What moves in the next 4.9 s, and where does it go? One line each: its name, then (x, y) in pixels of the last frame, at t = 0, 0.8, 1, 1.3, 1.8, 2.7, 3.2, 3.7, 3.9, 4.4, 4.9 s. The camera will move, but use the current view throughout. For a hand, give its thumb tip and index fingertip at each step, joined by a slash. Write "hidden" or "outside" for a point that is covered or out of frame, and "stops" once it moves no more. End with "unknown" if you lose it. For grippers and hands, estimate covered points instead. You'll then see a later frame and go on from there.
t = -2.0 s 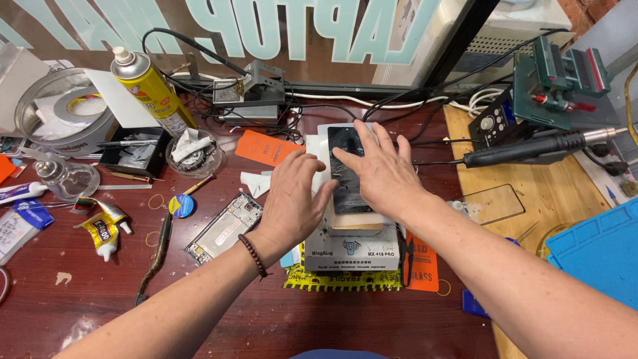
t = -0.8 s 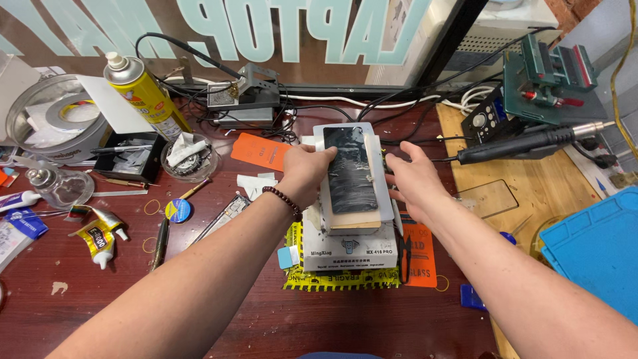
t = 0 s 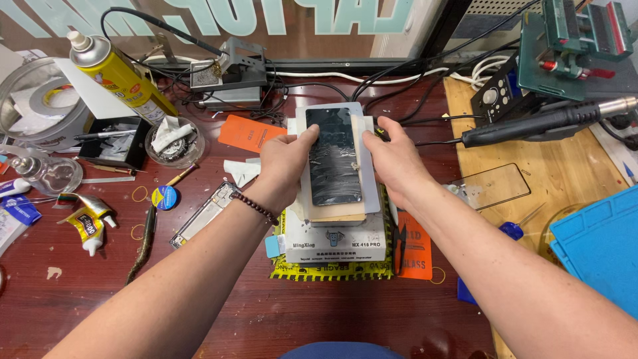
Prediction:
left hand: (314, 130)/(315, 143) (307, 146)/(308, 149) (314, 133)/(308, 142) (314, 146)/(309, 150) (324, 136)/(303, 141) (331, 136)/(306, 137) (321, 139)/(303, 143) (321, 145)/(302, 143) (315, 137)/(301, 137) (321, 148)/(305, 141) (323, 145)/(307, 143)
right hand: (365, 134)/(379, 120) (360, 132)/(369, 119) (359, 131)/(373, 119) (357, 132)/(373, 116) (333, 143)/(379, 104) (341, 133)/(382, 98) (337, 143)/(381, 96) (334, 147)/(377, 101) (331, 132)/(378, 88) (334, 140)/(370, 92) (332, 145)/(370, 99)

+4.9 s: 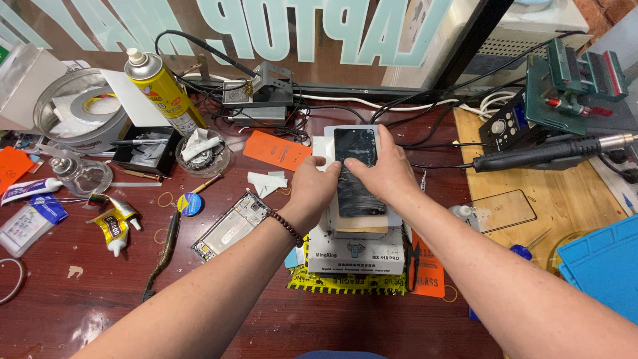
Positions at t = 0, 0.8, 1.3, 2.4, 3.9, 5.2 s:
left hand: (340, 163)/(323, 161) (326, 167)/(320, 156) (341, 183)/(337, 177) (324, 162)/(321, 166) (319, 161)/(318, 156) (327, 168)/(341, 167)
right hand: (348, 165)/(385, 124) (372, 159)/(376, 144) (376, 182)/(378, 169) (364, 163)/(365, 161) (355, 166)/(354, 161) (340, 175)/(335, 171)

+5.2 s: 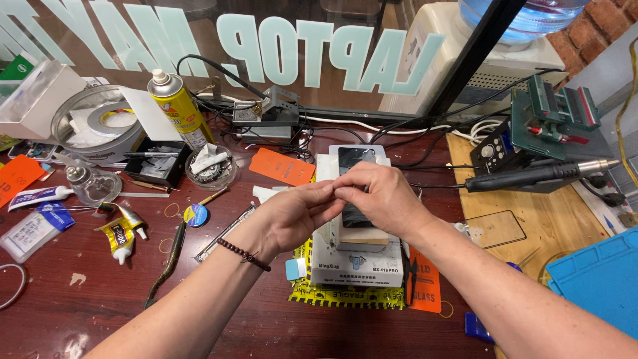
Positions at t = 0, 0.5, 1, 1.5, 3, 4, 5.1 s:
left hand: (328, 185)/(341, 184) (305, 168)/(308, 174) (320, 184)/(320, 185) (319, 193)/(320, 189) (342, 177)/(317, 173) (343, 182)/(320, 176) (348, 173)/(320, 172)
right hand: (341, 192)/(337, 187) (370, 158)/(367, 149) (401, 174)/(397, 166) (394, 171)/(389, 168) (350, 181)/(394, 149) (350, 183)/(388, 148) (354, 176)/(394, 146)

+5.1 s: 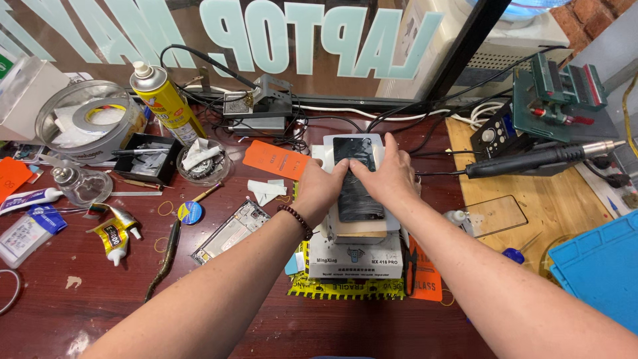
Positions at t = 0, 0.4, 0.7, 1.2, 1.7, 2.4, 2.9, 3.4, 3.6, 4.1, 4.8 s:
left hand: (346, 163)/(317, 163) (345, 175)/(319, 168) (355, 162)/(323, 158) (350, 175)/(319, 162) (360, 167)/(326, 163) (352, 169)/(316, 161) (354, 164)/(321, 160) (342, 160)/(310, 157) (343, 164)/(309, 155) (334, 163)/(311, 158) (326, 149)/(320, 134)
right hand: (352, 166)/(392, 133) (358, 173)/(392, 140) (359, 166)/(393, 134) (384, 162)/(386, 148) (402, 197)/(366, 165) (404, 203)/(363, 173) (403, 199)/(362, 164) (394, 192)/(357, 160) (396, 194)/(355, 168) (385, 184)/(350, 161) (412, 223)/(385, 244)

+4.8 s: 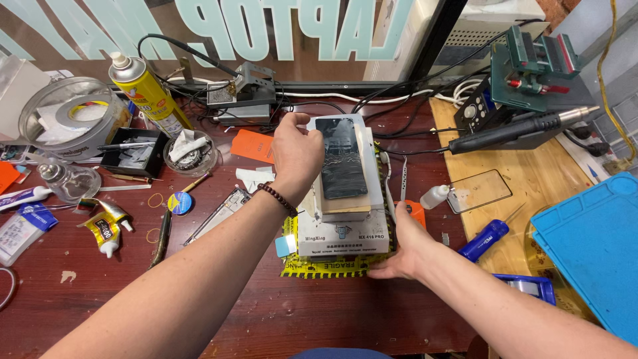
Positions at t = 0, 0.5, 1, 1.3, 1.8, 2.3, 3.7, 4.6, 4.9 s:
left hand: (311, 133)/(305, 120) (306, 145)/(299, 134) (328, 161)/(321, 140) (340, 181)/(326, 153) (305, 151)/(295, 139) (309, 139)/(316, 150) (329, 152)/(321, 151) (333, 142)/(322, 151) (345, 138)/(311, 142)
right hand: (401, 202)/(377, 226) (390, 206)/(353, 222) (367, 166)/(340, 143) (370, 182)/(336, 157) (369, 178)/(330, 157) (366, 173)/(326, 154) (348, 140)/(366, 104) (342, 149)/(375, 111) (347, 155)/(373, 117)

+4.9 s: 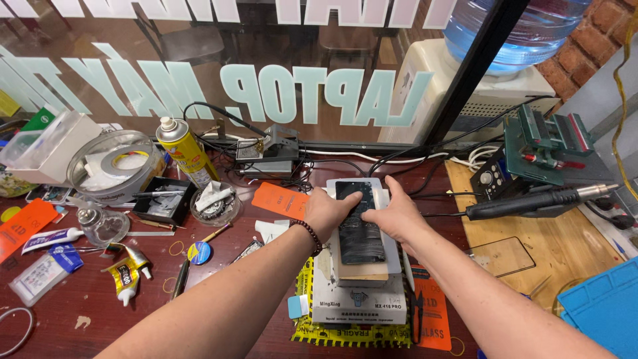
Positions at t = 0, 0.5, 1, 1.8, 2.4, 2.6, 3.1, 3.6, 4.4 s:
left hand: (361, 196)/(327, 196) (350, 203)/(335, 202) (342, 213)/(331, 207) (327, 196)/(315, 197) (357, 205)/(325, 185) (359, 211)/(332, 192) (329, 212)/(320, 201) (327, 207)/(322, 201) (375, 260)/(357, 216)
right hand: (363, 213)/(389, 176) (351, 197)/(383, 176) (346, 198)/(381, 170) (351, 199)/(385, 163) (362, 216)/(394, 177) (368, 215)/(392, 171) (367, 216)/(391, 172) (393, 206)/(371, 189) (400, 243)/(369, 216)

